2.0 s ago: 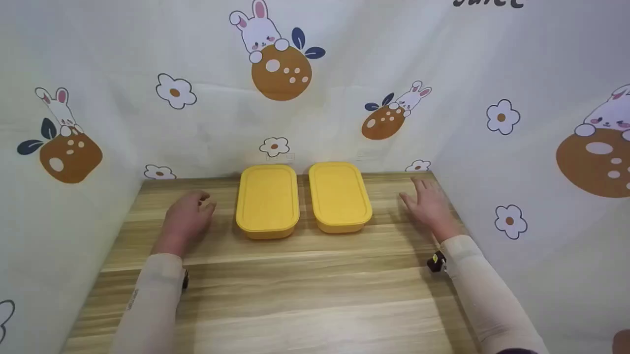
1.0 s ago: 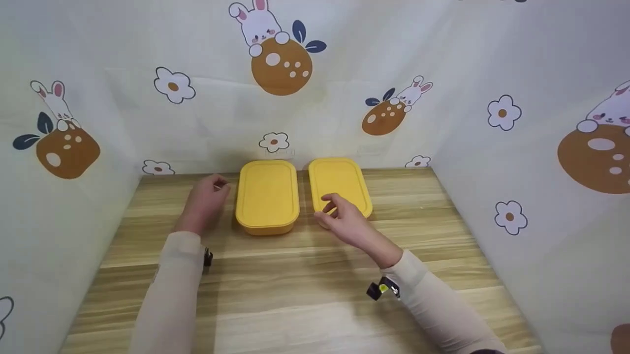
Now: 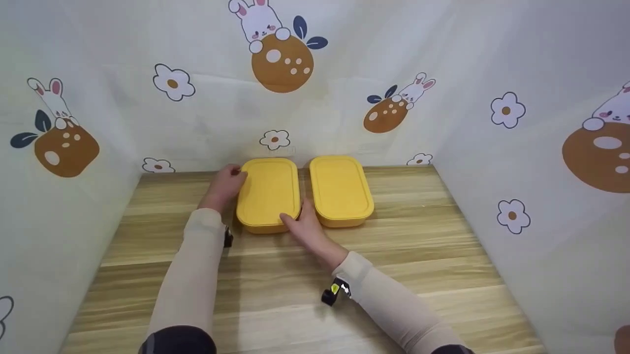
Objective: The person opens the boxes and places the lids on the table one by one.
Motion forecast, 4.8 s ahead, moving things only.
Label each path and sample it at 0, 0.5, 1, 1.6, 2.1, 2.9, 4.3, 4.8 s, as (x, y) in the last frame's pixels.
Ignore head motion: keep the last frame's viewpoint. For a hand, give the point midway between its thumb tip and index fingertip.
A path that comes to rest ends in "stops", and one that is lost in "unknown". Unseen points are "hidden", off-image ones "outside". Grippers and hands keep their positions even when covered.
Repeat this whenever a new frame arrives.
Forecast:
yellow plastic box: (267, 230) (267, 229) (267, 230) (267, 230) (267, 232) (270, 239) (282, 274) (284, 280)
yellow plastic lid: (269, 192) (268, 192) (268, 192) (269, 192) (268, 192) (270, 196) (282, 227) (285, 233)
left hand: (240, 173) (240, 171) (241, 172) (242, 175) (241, 176) (241, 177) (250, 204) (254, 210)
right hand: (288, 207) (289, 204) (288, 203) (288, 202) (290, 202) (294, 206) (306, 237) (308, 243)

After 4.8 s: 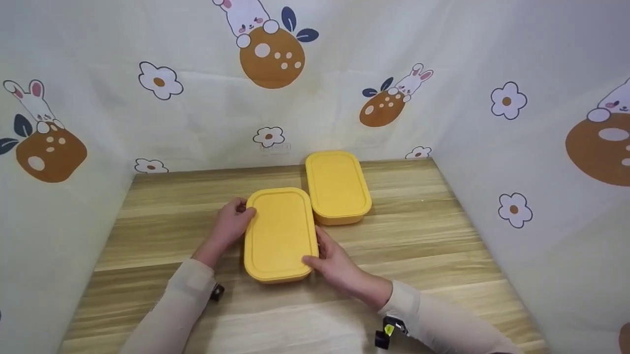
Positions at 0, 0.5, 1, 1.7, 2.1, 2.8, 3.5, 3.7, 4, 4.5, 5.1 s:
left hand: (249, 209) (249, 212) (249, 213) (250, 213) (249, 213) (250, 213) (252, 202) (259, 201) stops
right hand: (304, 243) (304, 245) (303, 246) (292, 245) stops

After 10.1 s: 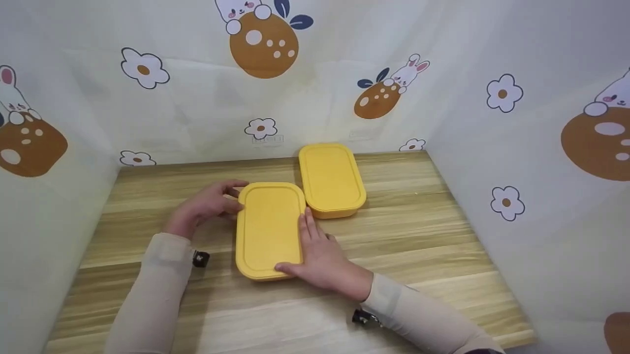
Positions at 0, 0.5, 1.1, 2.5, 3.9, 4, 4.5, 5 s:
yellow plastic lid: (271, 229) (271, 228) (271, 229) (270, 228) (247, 216) (245, 216) (225, 210) (209, 203)
left hand: (243, 200) (242, 199) (241, 199) (240, 198) (208, 186) (206, 186) (186, 180) (167, 173)

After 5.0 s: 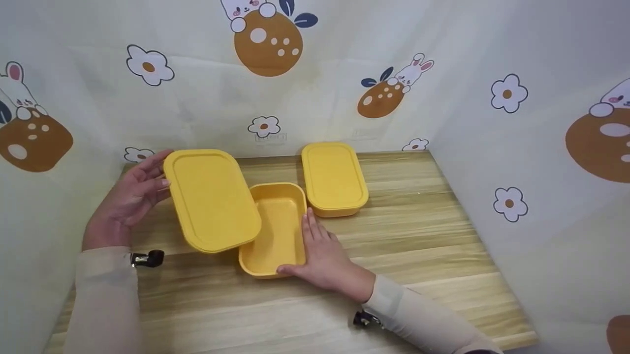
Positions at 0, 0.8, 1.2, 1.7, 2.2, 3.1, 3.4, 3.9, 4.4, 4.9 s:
yellow plastic lid: (212, 200) (184, 193) (174, 190) (153, 188) (155, 185) (153, 183) (152, 185) (150, 192) (156, 191) (162, 189)
left hand: (170, 169) (148, 155) (144, 152) (134, 149) (132, 147) (137, 147) (140, 146) (151, 163) (162, 153) (169, 148)

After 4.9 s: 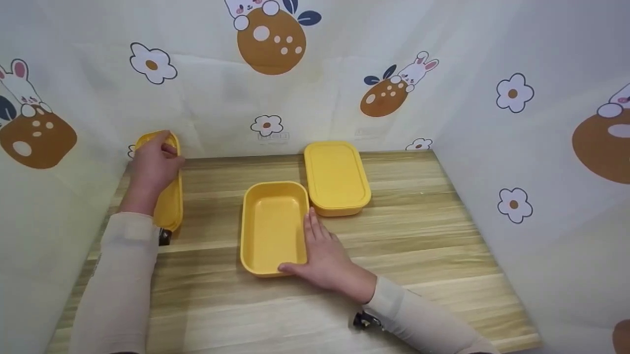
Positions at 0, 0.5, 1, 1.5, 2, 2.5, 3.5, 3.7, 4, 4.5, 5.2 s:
left hand: (172, 146) (180, 147) (186, 150) (192, 154) (194, 158) (195, 167) (199, 172) stops

